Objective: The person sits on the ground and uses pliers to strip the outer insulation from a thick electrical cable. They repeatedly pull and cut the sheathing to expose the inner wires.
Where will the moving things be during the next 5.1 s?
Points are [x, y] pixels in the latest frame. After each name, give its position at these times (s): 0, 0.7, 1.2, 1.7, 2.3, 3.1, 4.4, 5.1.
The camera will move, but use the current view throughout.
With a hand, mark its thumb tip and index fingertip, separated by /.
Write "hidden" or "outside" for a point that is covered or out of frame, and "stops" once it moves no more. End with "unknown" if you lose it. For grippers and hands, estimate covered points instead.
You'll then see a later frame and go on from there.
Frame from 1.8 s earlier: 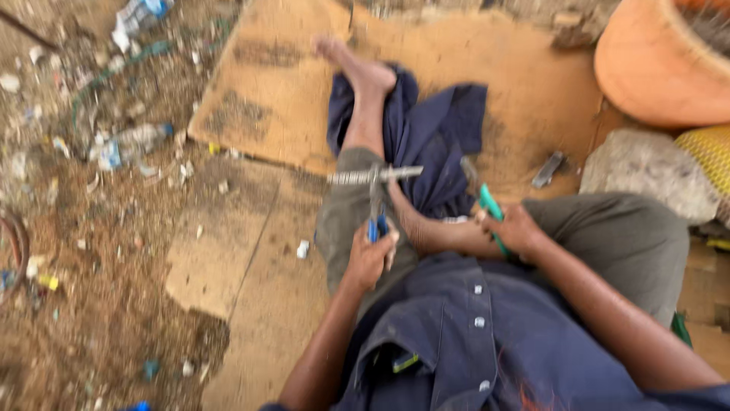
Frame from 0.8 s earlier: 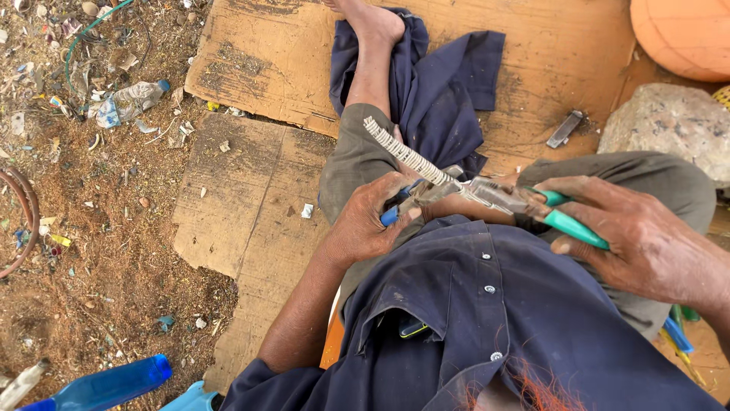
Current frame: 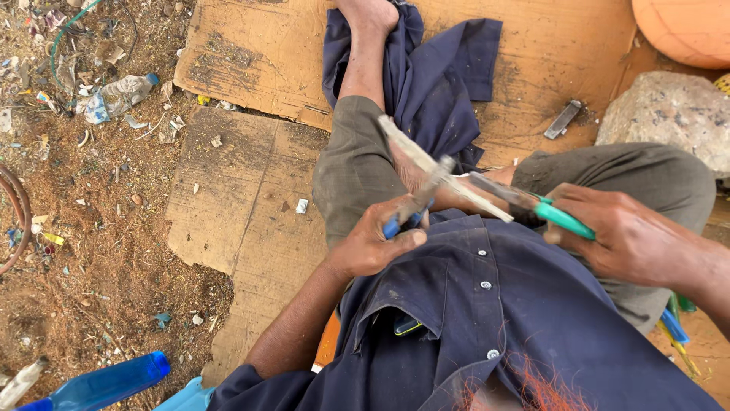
blue-handled pliers: [419, 200] [405, 219] [410, 225] [406, 240] [306, 139] [393, 169] [410, 205] [418, 151]
green-handled pliers: [530, 204] [530, 204] [535, 217] [522, 215] [485, 194] [564, 148] [542, 193] [493, 179]
wire-wrapped white cable piece: [443, 175] [436, 202] [446, 214] [445, 223] [311, 67] [414, 144] [440, 187] [432, 112]
left hand: [426, 235]/[421, 228] [403, 261]/[406, 254] [403, 272]/[406, 262] [407, 275]/[403, 275] [332, 173]/[347, 170] [408, 195]/[407, 188] [410, 232]/[412, 220] [436, 187]/[431, 186]
right hand: [552, 240]/[539, 213] [589, 221]/[572, 199] [612, 230]/[576, 207] [564, 227]/[547, 202] [495, 231]/[491, 220] [573, 186]/[583, 155] [602, 195]/[587, 183] [496, 218]/[504, 202]

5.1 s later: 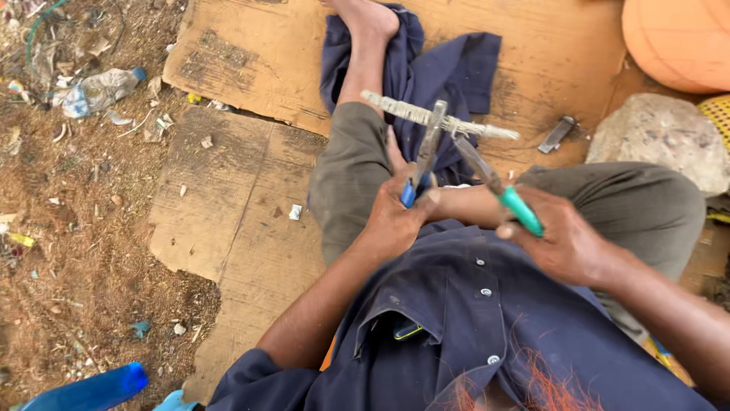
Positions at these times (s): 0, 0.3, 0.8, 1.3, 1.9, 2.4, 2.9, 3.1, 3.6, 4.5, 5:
blue-handled pliers: [423, 159] [407, 162] [407, 170] [399, 170] [396, 175] [404, 178] [378, 157] [390, 164] [376, 163] [397, 181] [407, 163]
green-handled pliers: [500, 190] [511, 197] [482, 199] [496, 186] [505, 185] [539, 148] [475, 211] [512, 180] [505, 172] outside [673, 17]
wire-wrapped white cable piece: [439, 120] [420, 133] [423, 139] [413, 138] [406, 143] [414, 148] [378, 124] [398, 133] [385, 125] [408, 150] [417, 130]
thin bent wire strand: hidden [454, 139] [433, 155] [442, 154] [452, 141] [459, 131] [412, 165] [421, 167] [443, 170] hidden hidden
left hand: [440, 196]/[436, 194] [401, 176]/[394, 150] [417, 207]/[413, 205] [409, 207]/[401, 207] [406, 211]/[398, 212] [410, 202]/[403, 201] [396, 178]/[389, 181] [397, 186]/[385, 180] [396, 195]/[394, 193] [409, 207]/[405, 208] [420, 193]/[415, 196]
right hand: [502, 230]/[510, 213] [527, 241]/[527, 251] [492, 231]/[487, 219] [514, 211]/[504, 196] [514, 211]/[513, 203] [547, 180]/[557, 172] [485, 240]/[476, 215] [524, 214]/[519, 194] [517, 206]/[519, 192] outside [657, 30]/[646, 36]

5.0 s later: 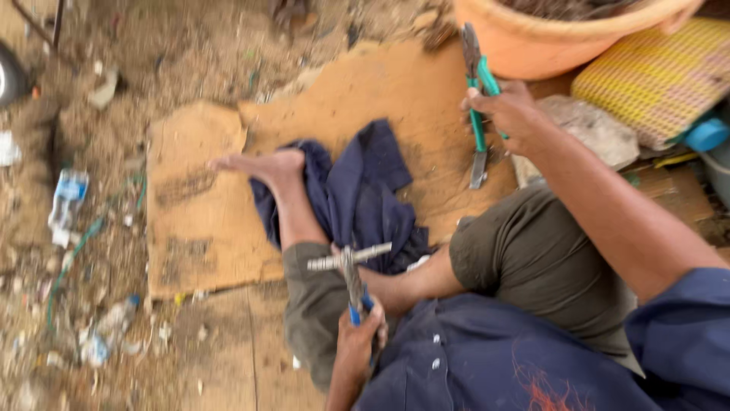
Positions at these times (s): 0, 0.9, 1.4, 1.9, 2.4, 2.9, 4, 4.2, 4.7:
blue-handled pliers: [356, 289] [378, 270] [334, 289] [354, 285] [360, 277] [354, 330] [372, 295] [371, 298] [369, 312]
green-handled pliers: [478, 80] [396, 213] [412, 249] [406, 265] [415, 265] [436, 268] [431, 286] [434, 278] [441, 269]
wire-wrapped white cable piece: [349, 257] [371, 239] [323, 260] [337, 257] [345, 252] [360, 297] [366, 259] [371, 255] [372, 267]
left hand: [380, 310]/[378, 314] [392, 299]/[385, 295] [359, 310]/[352, 307] [370, 297]/[355, 297] [372, 302]/[350, 292] [367, 361]/[365, 354] [386, 314]/[393, 309] [384, 316]/[393, 312] [378, 334]/[384, 319]
right hand: [474, 94]/[471, 98] [409, 246]/[405, 234] [433, 280]/[419, 251] [428, 295]/[411, 269] [437, 296]/[432, 281] [467, 288]/[465, 281] [447, 305]/[463, 316] [450, 304]/[466, 300] [468, 288]/[464, 271]

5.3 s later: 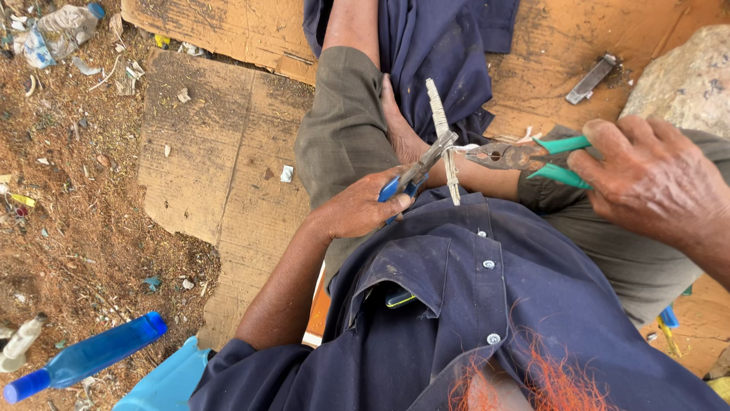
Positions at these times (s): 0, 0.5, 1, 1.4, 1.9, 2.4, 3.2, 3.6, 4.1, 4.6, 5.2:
blue-handled pliers: [415, 172] [415, 167] [411, 162] [408, 153] [430, 145] [385, 187] hidden hidden hidden hidden hidden
green-handled pliers: [536, 158] [534, 154] [511, 179] [510, 173] [490, 113] [491, 116] [516, 150] [547, 140] [538, 174] stops
wire-wrapped white cable piece: [444, 142] [443, 137] [433, 130] [427, 118] [443, 102] [447, 108] [477, 166] [465, 134] [474, 140] [473, 154] [470, 157]
left hand: [412, 200]/[419, 178] [419, 201]/[420, 192] [420, 197]/[423, 183] [418, 187]/[418, 156] [437, 176]/[424, 159] [381, 213]/[368, 209] [450, 157]/[462, 139] [462, 152]/[469, 164] [457, 158]/[475, 180] [455, 167]/[474, 192] [443, 166]/[457, 206]
right hand: [595, 179]/[585, 157] [585, 176]/[574, 155] [519, 219]/[514, 189] [517, 211]/[518, 193] [480, 157]/[483, 155] [485, 153]/[483, 161] [542, 175]/[522, 194] [542, 185]/[540, 185] [531, 221]/[526, 202] stops

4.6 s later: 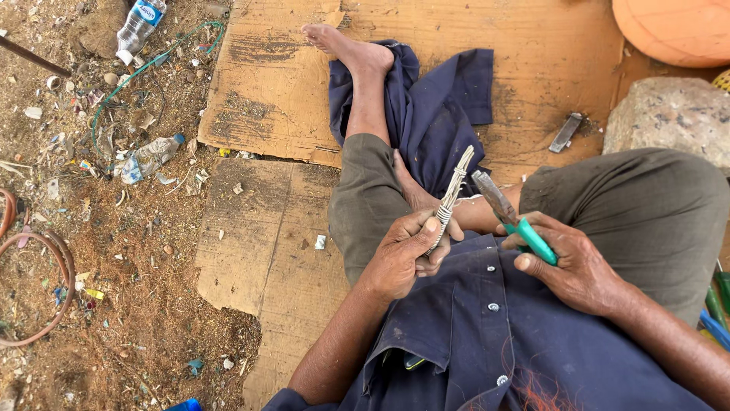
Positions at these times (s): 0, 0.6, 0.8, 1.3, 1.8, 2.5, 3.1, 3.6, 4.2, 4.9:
green-handled pliers: [514, 221] [511, 223] [516, 220] [514, 172] [459, 172] [463, 189] [470, 207] [480, 205] [482, 207] [495, 216]
wire-wrapped white cable piece: [447, 205] [446, 209] [445, 210] [424, 220] [412, 220] [405, 211] [413, 209] [417, 210] [418, 210] [420, 194]
left hand: [433, 216]/[456, 237] [426, 218]/[442, 249] [425, 218]/[438, 248] [405, 224]/[410, 257] [398, 216]/[398, 255] [388, 209]/[398, 246] [397, 208]/[412, 243] [408, 216]/[423, 238] [415, 214]/[426, 234] [424, 204]/[406, 203]
right hand: [513, 260]/[507, 245] [510, 263]/[506, 246] [518, 260]/[512, 247] [525, 186]/[513, 210] [456, 193]/[477, 190] [469, 226]/[471, 204] [483, 245]/[478, 208] [489, 244]/[483, 205] [493, 246]/[490, 213] [504, 253]/[507, 254]

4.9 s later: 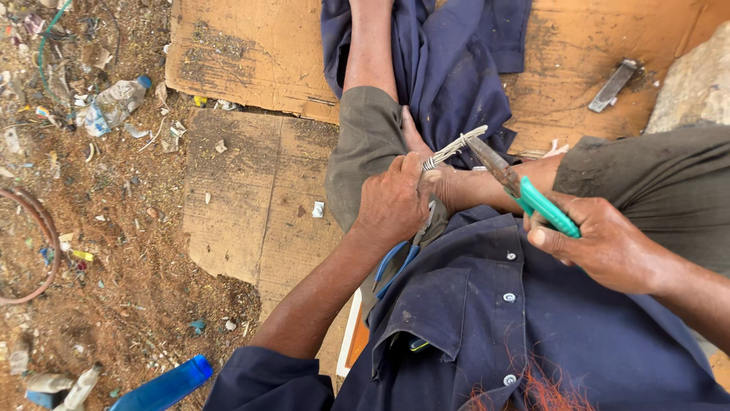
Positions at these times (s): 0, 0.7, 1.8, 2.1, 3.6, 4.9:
green-handled pliers: [521, 190] [529, 186] [528, 174] [526, 180] outside [508, 172]
wire-wrapped white cable piece: [433, 161] [436, 177] [418, 183] [420, 187] [447, 159] [435, 156]
left hand: [439, 174]/[417, 170] [418, 196]/[414, 188] [411, 201]/[406, 212] [414, 205]/[408, 216] [439, 174]/[446, 191] [422, 166]/[448, 169]
right hand: [529, 235]/[531, 233] [534, 234]/[557, 226] [543, 226]/[533, 185] [536, 231]/[535, 207] outside [521, 217]/[514, 210]

